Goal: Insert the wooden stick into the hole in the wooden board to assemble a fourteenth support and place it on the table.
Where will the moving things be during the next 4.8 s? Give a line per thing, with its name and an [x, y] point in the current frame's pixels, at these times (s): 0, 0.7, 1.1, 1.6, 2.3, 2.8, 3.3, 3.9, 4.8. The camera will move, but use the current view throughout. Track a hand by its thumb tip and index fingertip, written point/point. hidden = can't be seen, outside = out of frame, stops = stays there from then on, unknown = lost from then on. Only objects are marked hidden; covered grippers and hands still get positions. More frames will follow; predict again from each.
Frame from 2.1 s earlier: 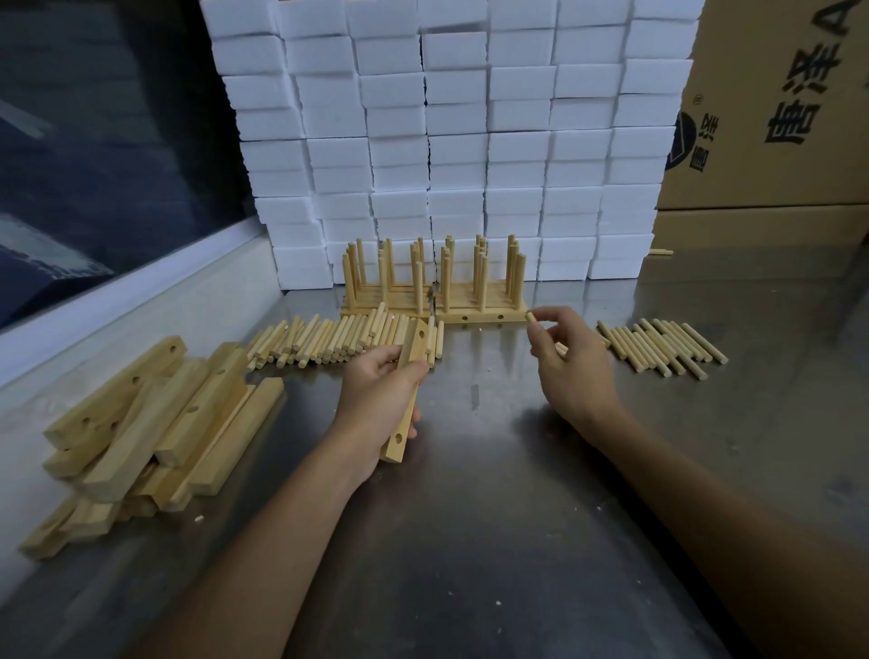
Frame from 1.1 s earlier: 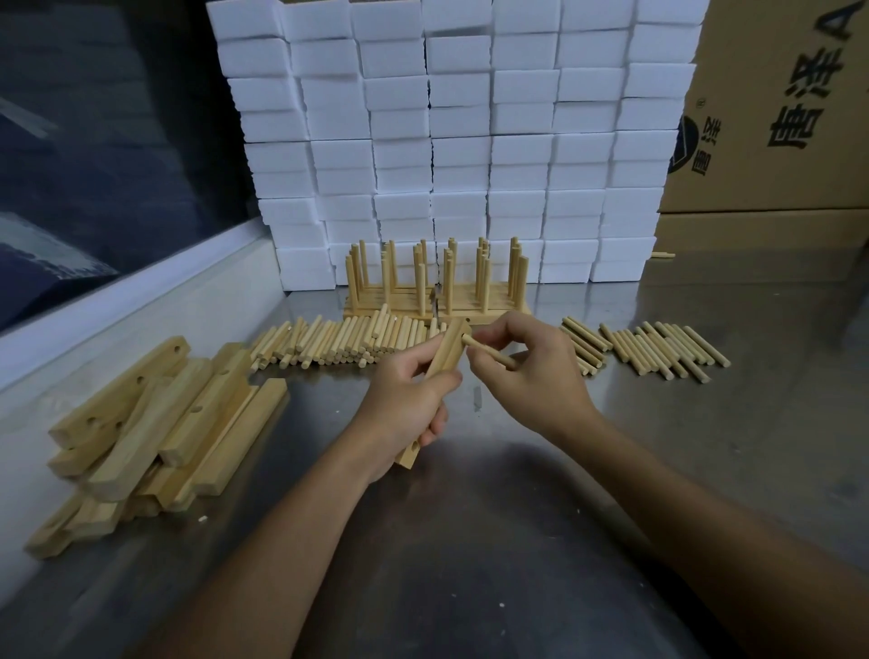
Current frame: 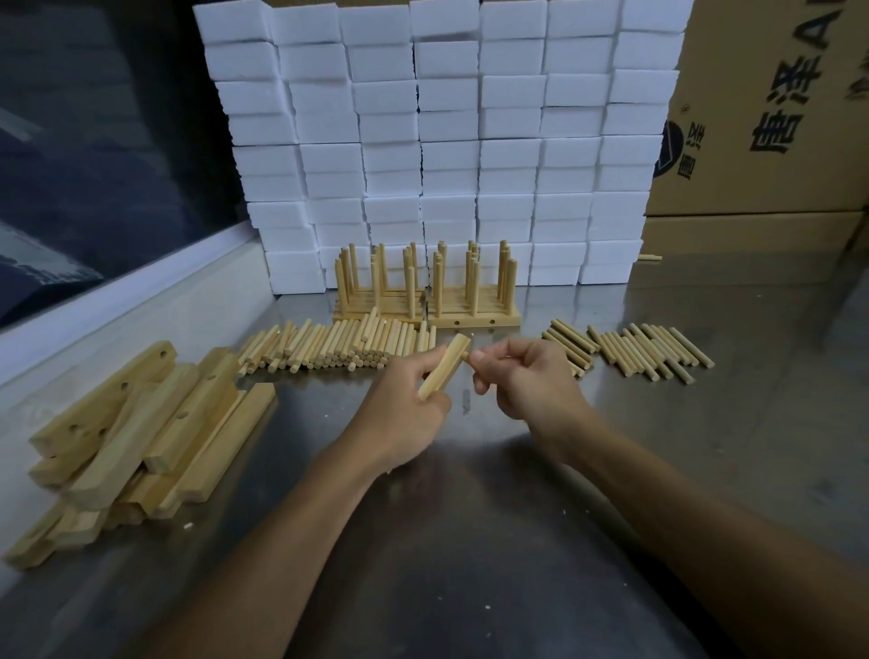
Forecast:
wooden board with three holes: [426, 390] [430, 393] [431, 395] [398, 397] [376, 387] [382, 379] [386, 375] [395, 377] [419, 361]
round wooden stick: [493, 364] [494, 367] [496, 366] [444, 335] [408, 333] [408, 308] [396, 296] [405, 300] [444, 287]
round wooden stick: hidden hidden hidden hidden [535, 362] [536, 332] [558, 328] [535, 340] [459, 356]
left hand: [438, 391]/[459, 332] [442, 396]/[484, 352] [445, 395]/[474, 345] [401, 368]/[415, 357] [377, 370]/[395, 362] [380, 358]/[397, 349] [384, 355]/[402, 354] [403, 371]/[411, 358] [419, 359]/[437, 363]
right hand: [473, 353]/[469, 368] [477, 349]/[466, 377] [476, 352]/[465, 379] [528, 336]/[524, 347] [541, 363]/[540, 353] [529, 337]/[538, 291] [544, 311]/[534, 315] [521, 328]/[509, 338] [448, 346]/[441, 345]

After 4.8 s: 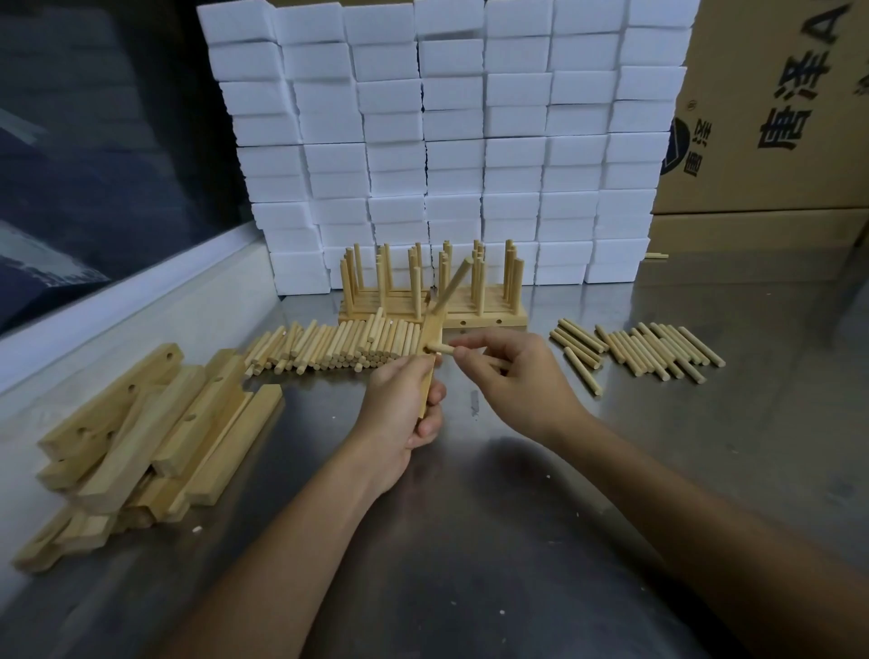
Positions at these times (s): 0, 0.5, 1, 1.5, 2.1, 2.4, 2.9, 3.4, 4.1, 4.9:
wooden board with three holes: [428, 361] [437, 358] [449, 362] [449, 361] [445, 361] [441, 350] [403, 344] [396, 348] [395, 351] [404, 342]
round wooden stick: [452, 287] [487, 309] [499, 322] [511, 328] [499, 332] [503, 315] [443, 291] [416, 282] [406, 282] [429, 273]
round wooden stick: [468, 356] [475, 369] [484, 369] [487, 370] [487, 371] [480, 354] [441, 328] [420, 318] [412, 315] [425, 297]
round wooden stick: [582, 372] [582, 372] [582, 372] [582, 372] [582, 372] [582, 372] hidden hidden [538, 341] [511, 335]
left hand: [427, 359]/[445, 364] [446, 364]/[457, 379] [453, 370]/[454, 393] [452, 368]/[452, 385] [453, 364]/[465, 385] [431, 357]/[450, 381] [398, 352]/[420, 372] [389, 350]/[420, 363] [389, 349]/[420, 364] [399, 346]/[422, 353]
right hand: [457, 346]/[450, 346] [458, 357]/[481, 386] [467, 355]/[484, 389] [470, 358]/[491, 389] [472, 355]/[474, 385] [458, 334]/[462, 347] [506, 346]/[510, 358] [542, 374]/[549, 360] [539, 367]/[532, 320] [487, 320]/[488, 336]

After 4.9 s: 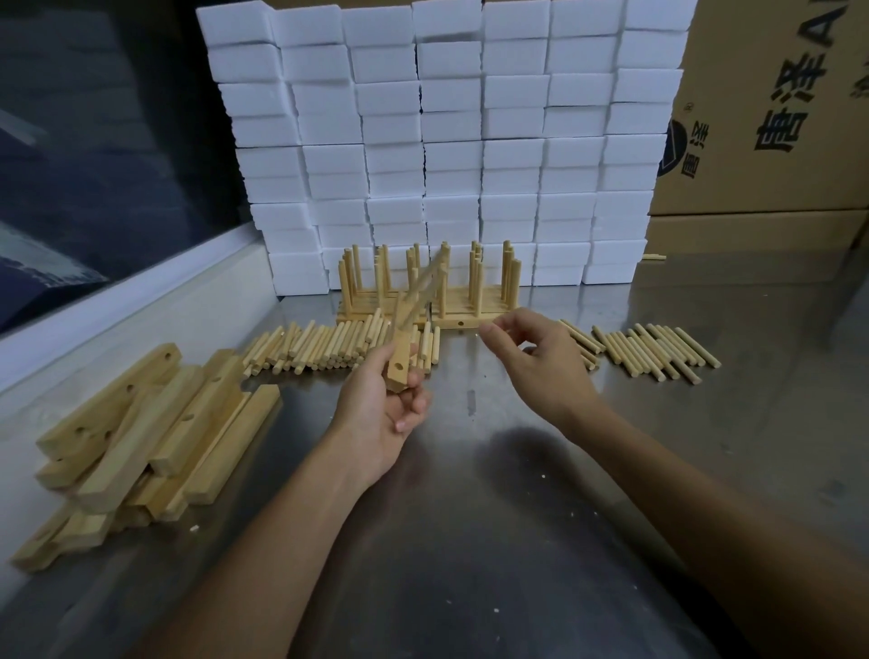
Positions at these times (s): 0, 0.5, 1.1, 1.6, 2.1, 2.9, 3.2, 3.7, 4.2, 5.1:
wooden board with three holes: [401, 342] [403, 338] [418, 348] [427, 353] [427, 351] [430, 346] [420, 359] [406, 362] [406, 359] [488, 326]
round wooden stick: [426, 274] [446, 283] [470, 301] [478, 317] [478, 316] [483, 318] [455, 304] [403, 303] [381, 304] [445, 290]
round wooden stick: [422, 298] [435, 303] [461, 328] [475, 342] [474, 343] [471, 349] [468, 343] [434, 331] [426, 316] [495, 290]
round wooden stick: [506, 336] [450, 362] [448, 376] [447, 387] [451, 385] [463, 393] [470, 400] [476, 363] [477, 329] [537, 287]
left hand: [396, 347]/[419, 353] [390, 342]/[421, 357] [406, 349]/[426, 380] [411, 353]/[427, 389] [412, 352]/[429, 384] [425, 353]/[439, 375] [420, 350]/[433, 369] [416, 361]/[424, 365] [420, 357]/[425, 360] [411, 375]/[416, 378]
right hand: [483, 321]/[484, 337] [440, 354]/[424, 354] [429, 376]/[427, 373] [432, 383]/[436, 400] [434, 378]/[459, 401] [449, 380]/[450, 415] [454, 390]/[452, 408] [491, 340]/[504, 338] [458, 370]/[456, 383] [535, 323]/[547, 324]

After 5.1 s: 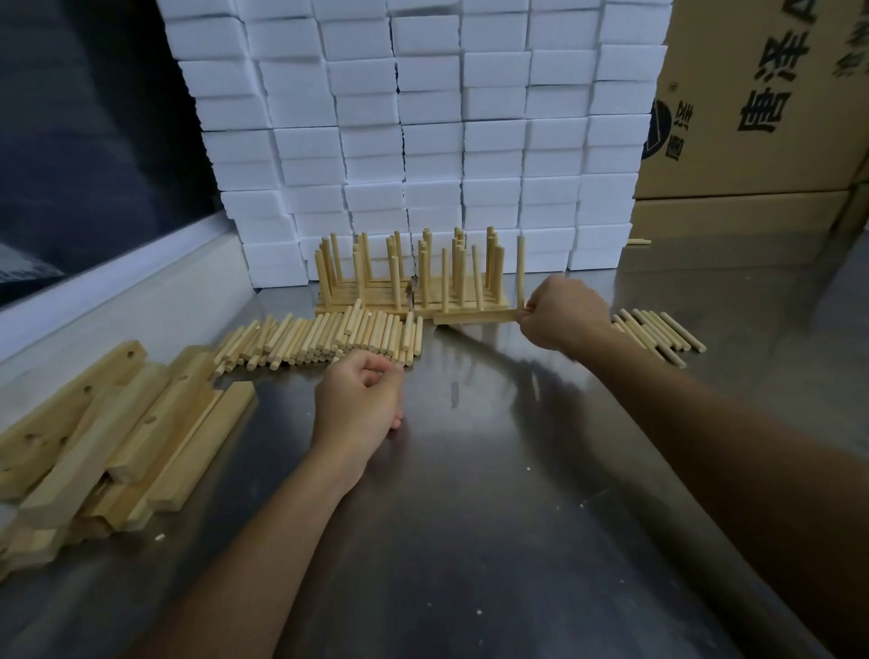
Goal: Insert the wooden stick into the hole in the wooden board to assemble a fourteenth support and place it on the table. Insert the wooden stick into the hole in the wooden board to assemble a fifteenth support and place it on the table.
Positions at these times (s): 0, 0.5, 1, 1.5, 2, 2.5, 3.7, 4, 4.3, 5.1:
wooden board with three holes: [471, 315] [455, 311] stops
wooden board with three holes: [202, 446] [202, 446] [202, 446] [202, 446] [202, 446] [202, 446] [346, 389] [385, 377] [394, 382] [372, 376]
round wooden stick: [477, 277] [454, 273] stops
round wooden stick: [520, 273] [495, 273] stops
round wooden stick: hidden [439, 325] [439, 325] [433, 335] [536, 333] stops
left hand: [392, 368]/[397, 370] [391, 366]/[398, 372] [394, 368]/[396, 373] [393, 369]/[395, 375] [377, 361]/[382, 371] [333, 389]/[302, 377] [358, 342]/[358, 328] [384, 349]/[406, 334] [386, 355]/[414, 343] [384, 394]/[398, 347]
right hand: [520, 311]/[532, 311] [506, 313]/[508, 305] [503, 307]/[510, 300] [438, 334]/[444, 345] [447, 361]/[446, 375] [471, 342]/[466, 362] [476, 333]/[467, 353] [441, 339]/[440, 336] [429, 348]/[427, 339] [459, 349]/[462, 337]

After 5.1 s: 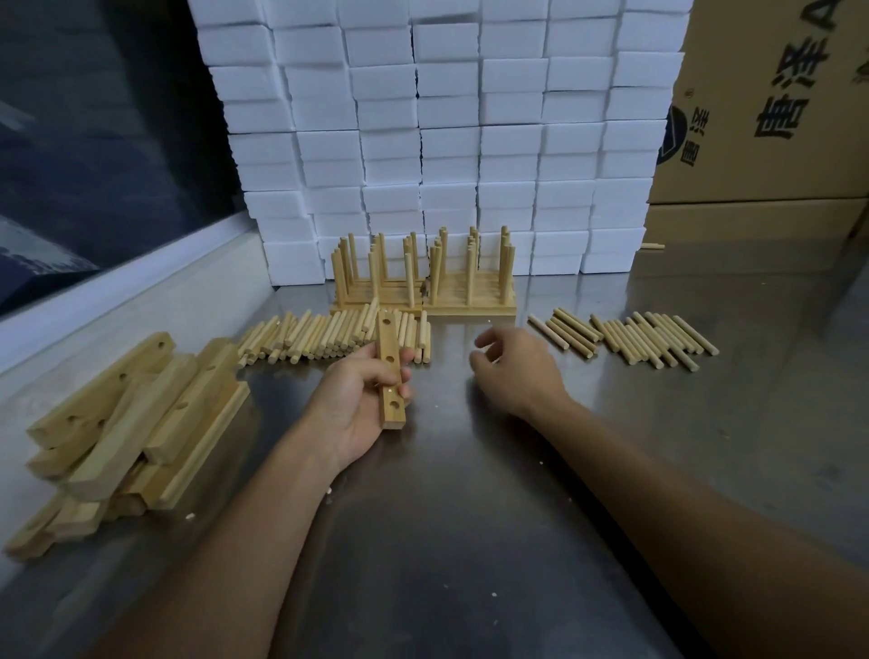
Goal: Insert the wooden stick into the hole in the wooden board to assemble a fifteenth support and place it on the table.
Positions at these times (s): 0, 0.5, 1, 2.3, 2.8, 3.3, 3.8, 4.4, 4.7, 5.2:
wooden board with three holes: [391, 370] [387, 369] [396, 367] [410, 397] [421, 400] [420, 404] [409, 403] [389, 391] stops
round wooden stick: [549, 333] [549, 333] [549, 333] [549, 333] [549, 333] [549, 333] [549, 333] [549, 333] [544, 332] [534, 355]
round wooden stick: [424, 330] [421, 325] [505, 331] [474, 353] [488, 361] [487, 365] [477, 347] [414, 309] stops
left hand: [401, 388]/[415, 343] [386, 368]/[417, 336] [397, 350]/[412, 334] [442, 364]/[442, 325] [448, 382]/[451, 329] [451, 384]/[450, 336] [433, 364]/[441, 347] [399, 350]/[414, 356] stops
right hand: [473, 347]/[476, 335] [425, 333]/[435, 345] [500, 278]/[500, 282] [458, 350]/[448, 334] [467, 349]/[466, 372] [465, 356]/[462, 373] [538, 305]/[492, 331] [522, 348]/[539, 367] [529, 342]/[543, 353] [539, 347]/[556, 368]

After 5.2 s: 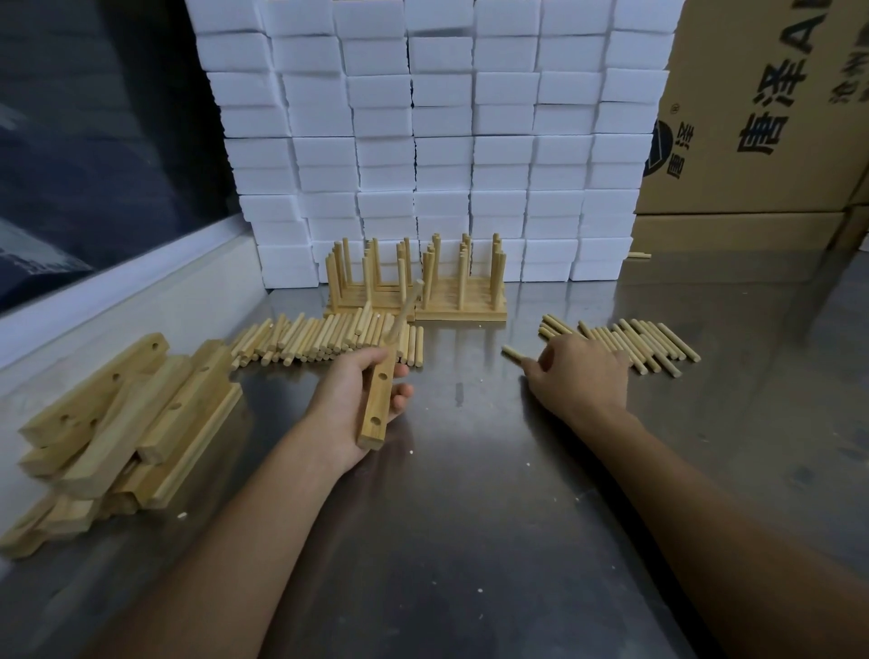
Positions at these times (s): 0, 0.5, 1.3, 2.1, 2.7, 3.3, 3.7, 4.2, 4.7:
wooden board with three holes: [380, 393] [378, 387] [392, 367] [415, 365] [436, 368] [442, 367] stops
round wooden stick: [523, 360] [513, 348] [537, 324] [509, 335] [468, 358] [475, 342] [476, 347] [481, 344] [487, 342]
round wooden stick: [403, 314] [384, 308] [399, 290] [425, 283] [451, 290] [467, 297] [472, 302] [479, 310] [484, 311]
left hand: [389, 350]/[404, 356] [387, 366]/[396, 354] [394, 354]/[410, 362] [426, 363]/[434, 364] [444, 373]/[456, 368] [448, 377]/[460, 371] [449, 380]/[462, 380] stops
right hand: [528, 352]/[545, 373] [510, 370]/[503, 341] [528, 312]/[518, 332] [493, 321]/[486, 322] [459, 353]/[448, 343] [470, 342]/[466, 341] stops

